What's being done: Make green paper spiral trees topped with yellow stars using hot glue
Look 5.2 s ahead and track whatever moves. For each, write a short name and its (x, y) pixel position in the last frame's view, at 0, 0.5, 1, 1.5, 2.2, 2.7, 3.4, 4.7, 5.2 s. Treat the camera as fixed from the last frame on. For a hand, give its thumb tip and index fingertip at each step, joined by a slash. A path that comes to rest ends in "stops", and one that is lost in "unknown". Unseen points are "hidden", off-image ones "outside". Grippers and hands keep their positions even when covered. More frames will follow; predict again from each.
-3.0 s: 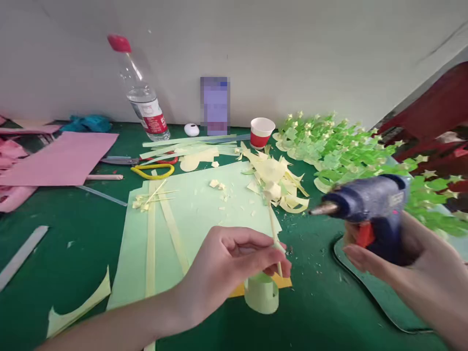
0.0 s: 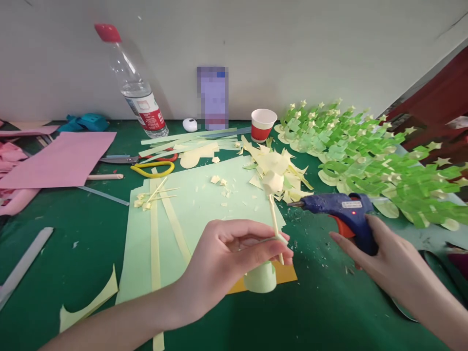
blue hot glue gun: (345, 212) (361, 244) (385, 256) stops
green paper spiral tree on a stick with yellow star: (275, 218) (281, 227) (322, 221) (320, 204) (312, 208) (307, 209) (307, 206) (318, 214) (370, 196)
left hand: (287, 245)/(297, 254) (305, 256)/(317, 260) (334, 258)/(344, 256) unknown
right hand: (328, 233)/(353, 237) (356, 248)/(332, 243) (339, 275)/(328, 285) (324, 248)/(316, 259) (325, 248)/(326, 268) (320, 248)/(321, 267) (310, 253)/(303, 267) (316, 263)/(317, 279) (355, 227)/(341, 235)

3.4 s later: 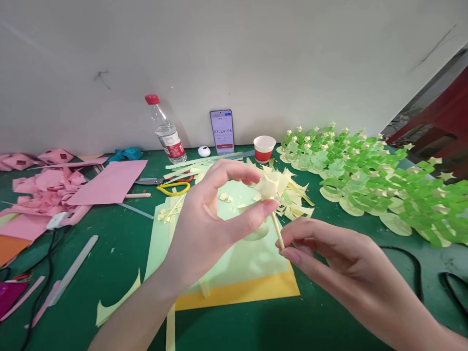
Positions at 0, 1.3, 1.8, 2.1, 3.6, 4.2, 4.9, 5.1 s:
green paper spiral tree on a stick with yellow star: (273, 213) (279, 218) (315, 205) (334, 193) (308, 199) (303, 203) (302, 210) (303, 209)
left hand: (270, 199)/(262, 187) (269, 212)/(277, 204) (278, 208)/(283, 183) (296, 214)/(293, 211) (309, 243)/(277, 237) (309, 235)/(309, 240) (305, 237)/(311, 248) (306, 235)/(311, 243)
right hand: (281, 248)/(278, 260) (286, 256)/(286, 268) (304, 227)/(299, 233) (320, 217)/(321, 219) (302, 219)/(308, 226) (298, 221)/(306, 233) stops

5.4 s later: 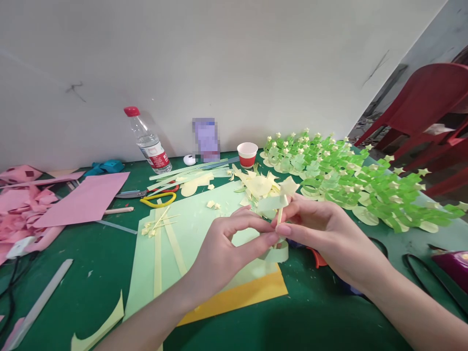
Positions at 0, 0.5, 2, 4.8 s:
blue hot glue gun: (313, 250) (313, 250) (309, 224) (330, 215)
green paper spiral tree on a stick with yellow star: (278, 211) (266, 215) (255, 237) (253, 234)
left hand: (280, 234)/(284, 244) (272, 232)/(267, 243) (257, 252)/(261, 252) (258, 248)/(260, 251)
right hand: (272, 232)/(280, 240) (296, 223)/(288, 216) (294, 249)/(313, 248) (306, 232)/(338, 234)

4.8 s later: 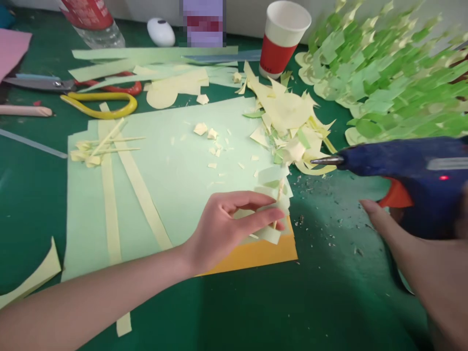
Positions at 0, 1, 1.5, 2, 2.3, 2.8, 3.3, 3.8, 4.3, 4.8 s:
blue hot glue gun: (420, 177) (455, 194) outside stops

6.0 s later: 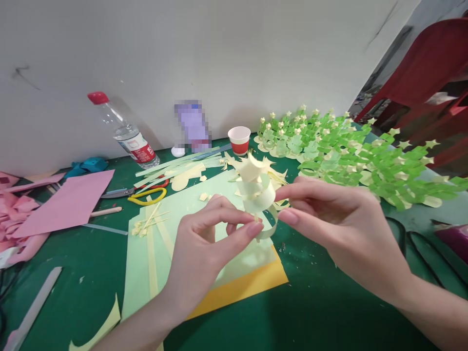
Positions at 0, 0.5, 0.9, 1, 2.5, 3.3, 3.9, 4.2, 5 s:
green paper spiral tree on a stick with yellow star: (257, 197) (252, 191) (92, 120) (148, 135) (259, 183) (250, 184) (245, 202) (242, 200) (158, 157)
left hand: (258, 222)/(261, 226) (251, 217)/(254, 222) (139, 152)/(135, 158) (173, 164)/(168, 166) (264, 217)/(264, 218) (255, 218)/(259, 224) (247, 229)/(248, 235) (244, 228)/(247, 234) (184, 188)/(183, 191)
right hand: (271, 210)/(269, 211) (384, 120)/(392, 123) (352, 115)/(359, 125) (316, 141)/(322, 149) (258, 202)/(266, 209) (293, 202)/(289, 203) (268, 190)/(275, 196) (281, 179)/(276, 164) (265, 201)/(265, 212)

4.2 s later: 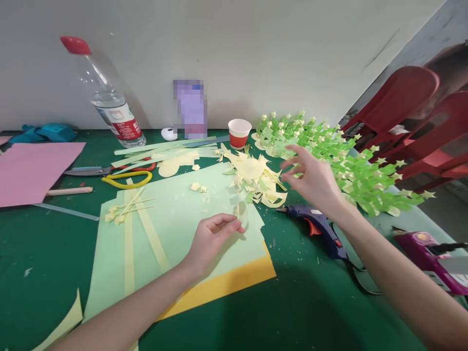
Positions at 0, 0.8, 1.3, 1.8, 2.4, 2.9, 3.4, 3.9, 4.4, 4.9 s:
blue hot glue gun: (317, 221) (317, 221) (317, 221) (317, 221) (317, 221) (339, 210) (296, 206) (286, 206) stops
green paper spiral tree on a stick with yellow star: (241, 193) (163, 128) (151, 119) (132, 113) (237, 193) (237, 193) (238, 201) stops
left hand: (241, 221)/(243, 228) (185, 170)/(188, 173) (171, 157)/(169, 161) (164, 154)/(166, 159) (239, 217)/(242, 223) (240, 219)/(242, 224) (240, 221)/(242, 229) (241, 226)/(242, 231) stops
right hand: (282, 176)/(278, 161) (263, 196)/(262, 208) (272, 148)/(276, 163) (264, 160)/(251, 139) (319, 224)/(330, 227) (340, 228)/(345, 221) (285, 227)/(307, 231) (283, 228)/(300, 227) stops

